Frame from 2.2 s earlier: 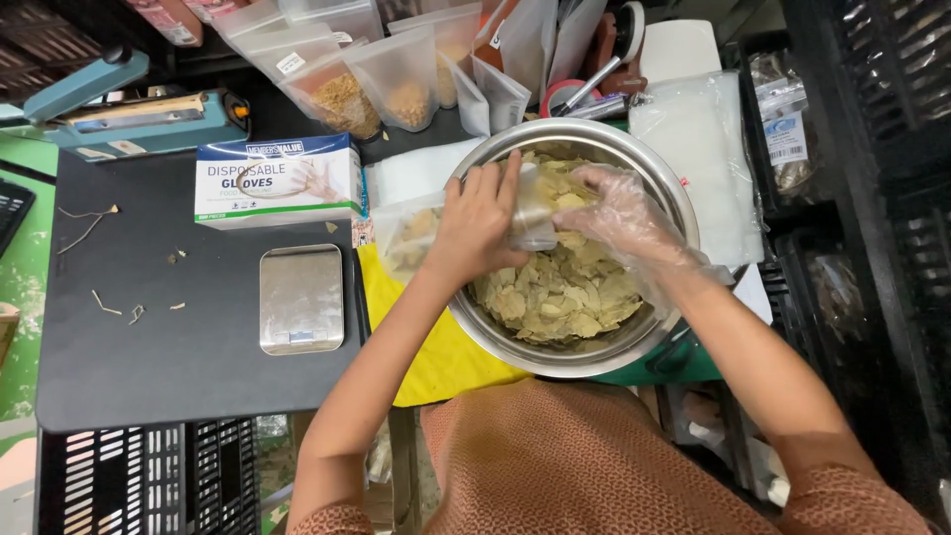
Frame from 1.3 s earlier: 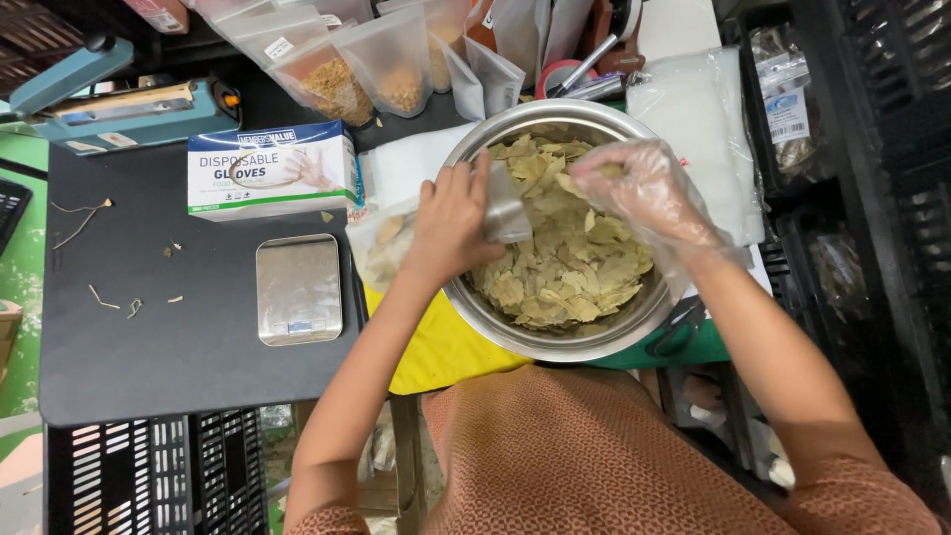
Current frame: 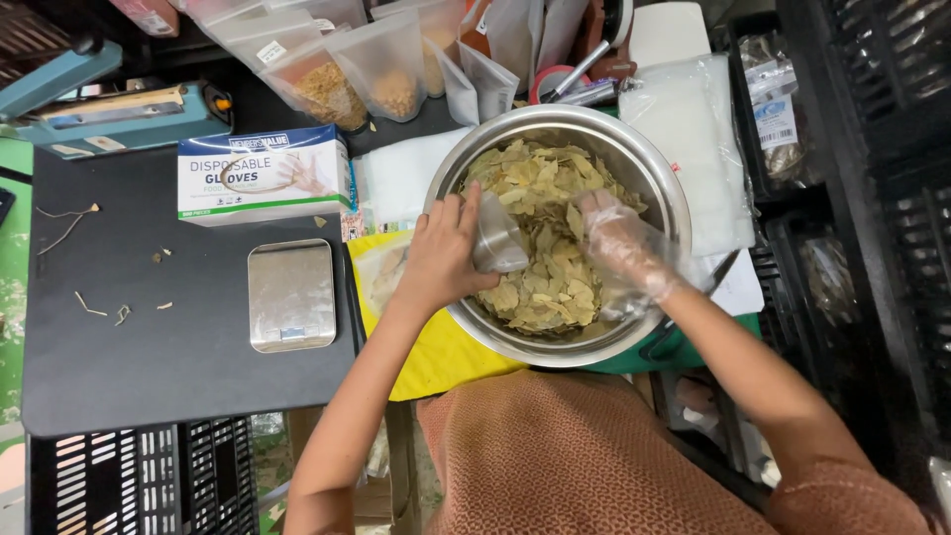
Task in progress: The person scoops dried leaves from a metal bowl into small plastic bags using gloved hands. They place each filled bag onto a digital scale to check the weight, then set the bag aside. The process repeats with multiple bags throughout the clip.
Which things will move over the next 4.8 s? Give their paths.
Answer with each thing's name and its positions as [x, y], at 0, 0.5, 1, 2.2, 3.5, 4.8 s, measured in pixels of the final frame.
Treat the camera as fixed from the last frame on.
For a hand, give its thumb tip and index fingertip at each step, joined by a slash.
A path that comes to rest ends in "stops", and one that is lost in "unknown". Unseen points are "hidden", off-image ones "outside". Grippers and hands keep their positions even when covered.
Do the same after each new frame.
small clear plastic pouch of dried leaves: [438, 256] [442, 238] [438, 241] [449, 229] [452, 234] [435, 240]
left hand: [490, 278]/[474, 186] [497, 263]/[501, 173] [490, 269]/[488, 175] [506, 267]/[529, 175] [521, 256]/[517, 166] [482, 261]/[458, 167]
right hand: [579, 249]/[586, 208] [607, 229]/[627, 190] [575, 259]/[580, 206] [553, 243]/[539, 211] [517, 214]/[508, 209] [524, 285]/[540, 217]

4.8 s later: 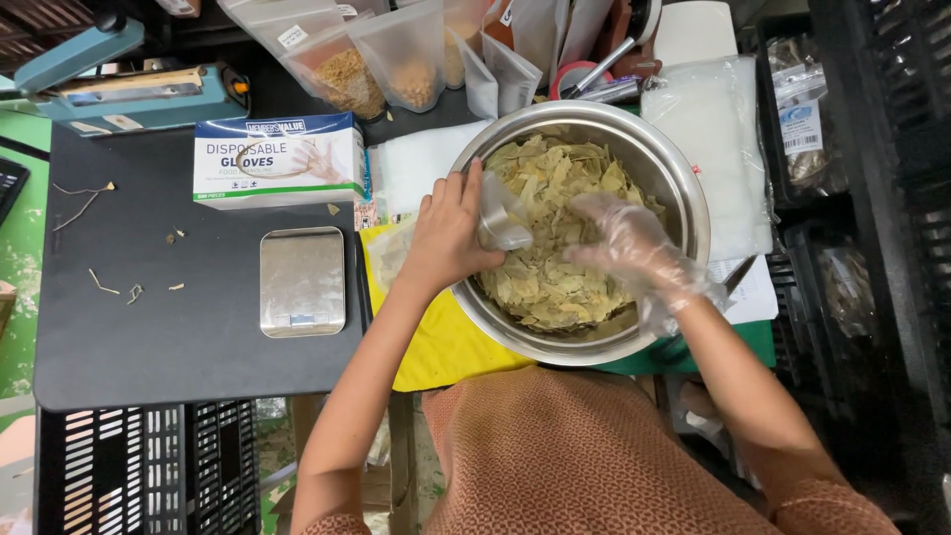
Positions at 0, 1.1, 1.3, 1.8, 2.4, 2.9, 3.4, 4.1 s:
right hand: [538, 284]/[556, 216] [587, 275]/[534, 255] [600, 250]/[552, 223] [589, 266]/[547, 229] [571, 256]/[569, 217] [592, 242]/[605, 235] [599, 296]/[607, 229] [573, 246]/[584, 223]

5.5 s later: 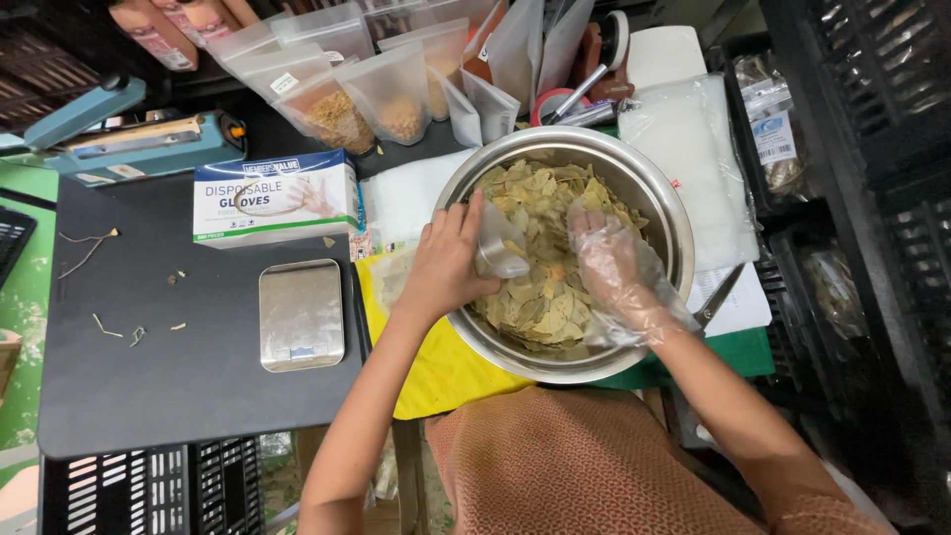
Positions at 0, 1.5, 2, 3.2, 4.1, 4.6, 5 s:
small clear plastic pouch of dried leaves: [449, 263] [461, 248] [460, 241] [472, 240] [417, 212] [242, 294] [241, 303]
left hand: [493, 289]/[476, 194] [515, 272]/[500, 179] [525, 266]/[507, 166] [532, 260]/[496, 164] [461, 250]/[376, 158] [286, 277]/[173, 292] [291, 357]/[169, 365]
right hand: [577, 236]/[581, 231] [555, 232]/[528, 206] [522, 235]/[509, 200] [538, 230]/[509, 208] [584, 219]/[568, 195] [564, 279]/[560, 244] [542, 289]/[562, 229]

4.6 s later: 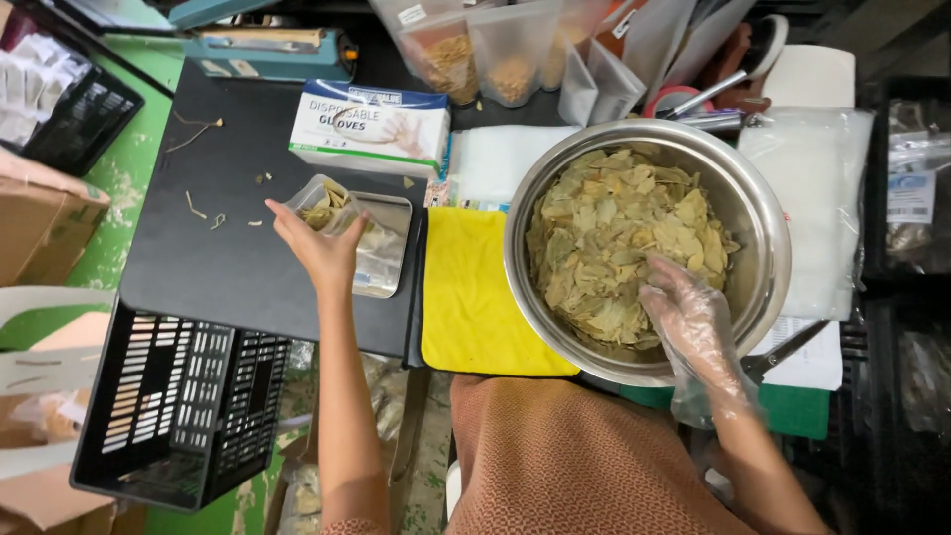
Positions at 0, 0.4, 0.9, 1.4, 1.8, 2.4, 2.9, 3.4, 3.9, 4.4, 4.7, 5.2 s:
small clear plastic pouch of dried leaves: [342, 220] [339, 228] [339, 228] [445, 248] [503, 263] [513, 257] [384, 252] [399, 256] [399, 256] [479, 285] [538, 275] [525, 253]
left hand: [368, 214]/[268, 198] [351, 290]/[247, 264] [360, 300]/[298, 233] [470, 283]/[470, 239] [517, 298]/[517, 245] [513, 287]/[506, 243] [390, 273]/[351, 209] [355, 280]/[305, 216] [394, 276]/[369, 206] [473, 305]/[483, 275] [515, 301]/[523, 266] [503, 273]/[509, 238]
right hand: [642, 297]/[649, 260] [616, 300]/[657, 246] [568, 290]/[618, 246] [481, 267]/[471, 235] [555, 267]/[539, 251] [653, 293]/[696, 306] [660, 325]/[717, 323] [629, 317]/[721, 320] [636, 300]/[680, 296] [457, 275]/[466, 238] [564, 268]/[566, 288] [671, 318]/[703, 313]

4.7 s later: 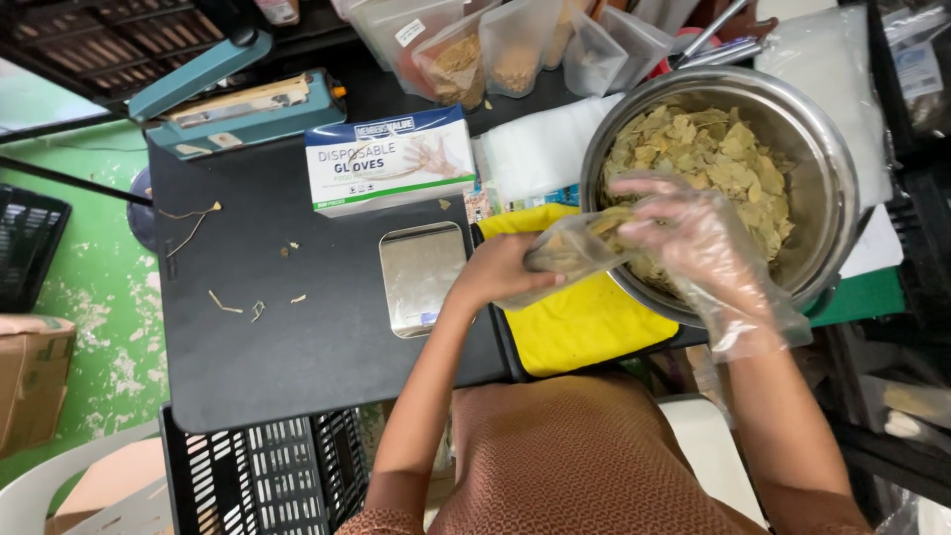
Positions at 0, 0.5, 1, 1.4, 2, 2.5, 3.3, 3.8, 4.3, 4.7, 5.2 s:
small clear plastic pouch of dried leaves: [572, 250] [551, 233] [419, 267] [419, 267] [482, 259] [541, 263] [473, 257] [406, 277] [406, 277] [509, 284] [532, 282]
left hand: [562, 283]/[551, 246] [539, 260]/[527, 224] [423, 305]/[353, 246] [386, 320]/[309, 272] [486, 286]/[471, 243] [528, 296]/[513, 262] [475, 283]/[461, 244] [413, 316]/[329, 271] [404, 316]/[331, 271] [506, 307]/[504, 256] [526, 304]/[521, 255]
right hand: [621, 234]/[631, 252] [708, 245]/[734, 229] [686, 259]/[747, 234] [683, 260]/[732, 234] [560, 259]/[572, 205] [590, 244]/[577, 243] [671, 208]/[675, 185] [673, 255]/[741, 238] [668, 250]/[729, 230] [537, 281]/[522, 283] [566, 278]/[562, 271]

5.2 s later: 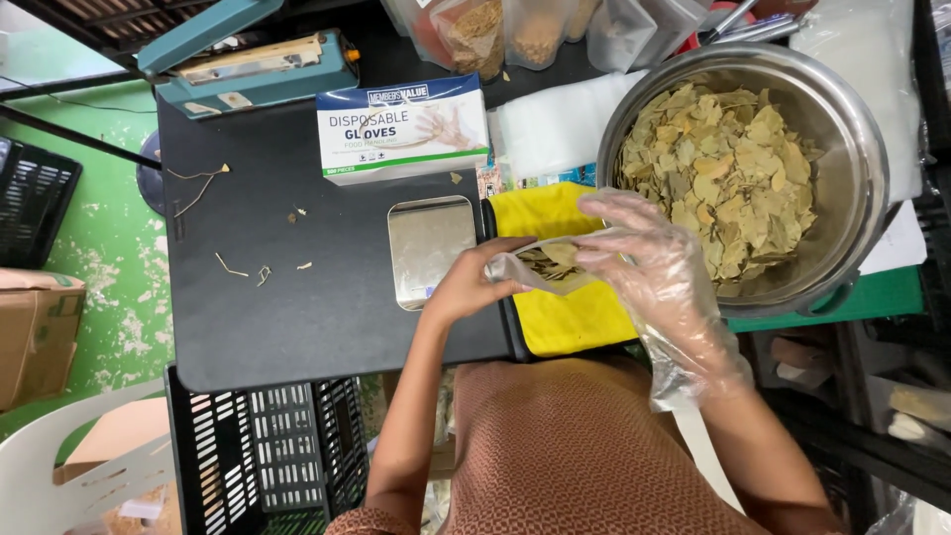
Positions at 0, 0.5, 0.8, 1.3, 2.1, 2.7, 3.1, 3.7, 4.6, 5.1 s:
small clear plastic pouch of dried leaves: [544, 266] [432, 247] [423, 248] [423, 248] [542, 266] [543, 260] [548, 259] [565, 244] [530, 265] [533, 265]
left hand: [536, 288]/[534, 237] [439, 269]/[420, 233] [422, 291]/[343, 245] [414, 298]/[342, 248] [539, 283]/[540, 239] [542, 281]/[541, 235] [547, 278]/[544, 235] [547, 266]/[551, 233] [565, 298]/[560, 233] [560, 293]/[564, 239]
right hand: [581, 263]/[578, 255] [713, 234]/[714, 236] [706, 259]/[759, 252] [681, 249]/[721, 231] [655, 195]/[661, 221] [699, 217]/[691, 201] [657, 250]/[645, 245] [649, 238]/[647, 221] [546, 275]/[546, 277] [543, 270]/[532, 271]

